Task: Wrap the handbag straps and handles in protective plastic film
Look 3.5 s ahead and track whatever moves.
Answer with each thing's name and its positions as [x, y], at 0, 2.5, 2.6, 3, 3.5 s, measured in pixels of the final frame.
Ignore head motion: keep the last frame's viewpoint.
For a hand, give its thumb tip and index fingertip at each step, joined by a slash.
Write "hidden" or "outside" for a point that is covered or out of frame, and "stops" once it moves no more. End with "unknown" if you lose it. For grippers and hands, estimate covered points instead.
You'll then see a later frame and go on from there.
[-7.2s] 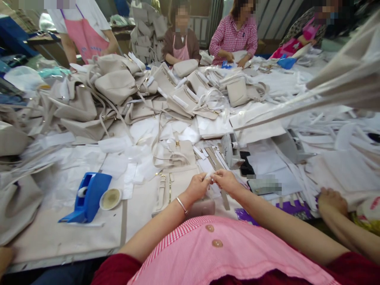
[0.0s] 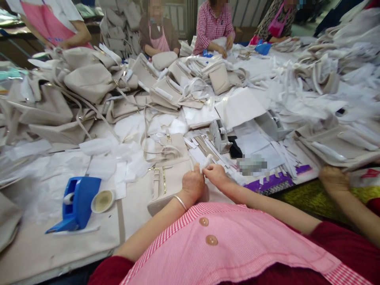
beige handbag with gold hardware: [173, 181] [170, 191] [172, 193] [170, 196] [166, 192]
white protective film piece: [206, 164] [189, 181] [187, 184] [186, 177] [184, 170]
left hand: [201, 174]/[197, 166] [152, 190]/[146, 186] [152, 192]/[148, 191] [153, 193]/[154, 194] [147, 178]/[151, 182]
right hand: [204, 170]/[205, 175] [195, 180]/[194, 177] [189, 181]/[188, 179] [151, 185]/[155, 187] [142, 179]/[142, 177]

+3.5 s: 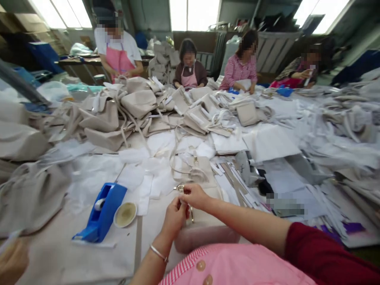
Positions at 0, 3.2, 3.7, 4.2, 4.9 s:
beige handbag with gold hardware: [205, 218] hidden hidden [211, 191] [200, 216]
white protective film piece: hidden [188, 139] [195, 125] [198, 174] [190, 196]
right hand: [180, 197]/[181, 195] [195, 144]/[192, 140] [202, 125]/[199, 127] [204, 169]/[201, 164] [190, 191]/[184, 186]

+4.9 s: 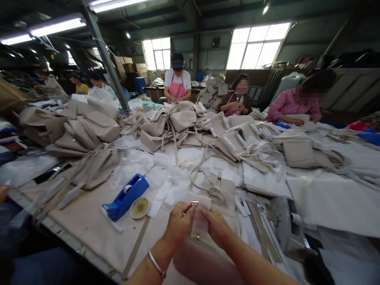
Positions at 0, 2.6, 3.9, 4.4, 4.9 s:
beige handbag with gold hardware: [205, 245] [222, 203] [207, 238] [212, 235] [217, 232]
white protective film piece: [201, 216] [202, 207] [194, 220] [197, 219] [199, 218]
left hand: [196, 207]/[198, 206] [204, 207]/[205, 217] [197, 218]/[200, 228] unknown
right hand: [202, 210]/[197, 203] [200, 206]/[197, 206] [187, 203]/[185, 204] [138, 225]/[135, 210] [205, 259]/[220, 277]

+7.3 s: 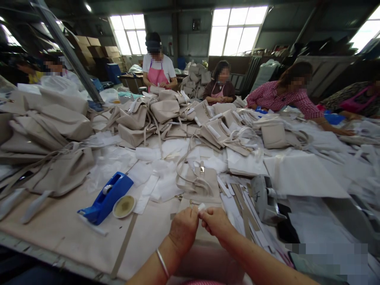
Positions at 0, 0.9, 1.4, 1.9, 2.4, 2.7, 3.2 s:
beige handbag with gold hardware: [202, 237] [203, 230] [213, 195] [209, 218] [198, 235] [196, 237] [195, 241]
white protective film piece: [201, 209] [191, 204] [192, 200] [189, 204] [188, 212] [190, 214] [192, 213]
left hand: [195, 216]/[197, 210] [193, 206]/[197, 208] unknown
right hand: [200, 212]/[201, 222] [195, 207]/[195, 210] [194, 205]/[194, 206] [194, 204]/[196, 210] [190, 204]/[191, 210] [192, 206]/[194, 211] [188, 221]/[187, 221]

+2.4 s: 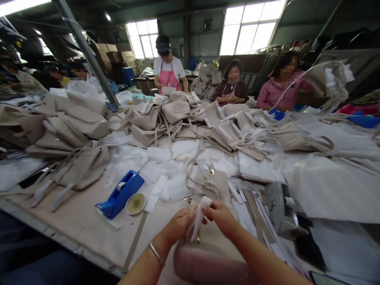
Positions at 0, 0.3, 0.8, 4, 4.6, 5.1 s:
beige handbag with gold hardware: [209, 241] [207, 243] [206, 247] [221, 234] [211, 246] [211, 246]
white protective film piece: [199, 215] [200, 217] [202, 217] [206, 208] [208, 213] [208, 211]
left hand: [197, 210]/[206, 213] [198, 225]/[201, 235] [198, 228]/[204, 231] [199, 222]/[198, 229] [196, 227]/[199, 231] [197, 227]/[200, 224]
right hand: [201, 208]/[201, 213] [202, 210]/[204, 216] [199, 225]/[197, 225] unknown

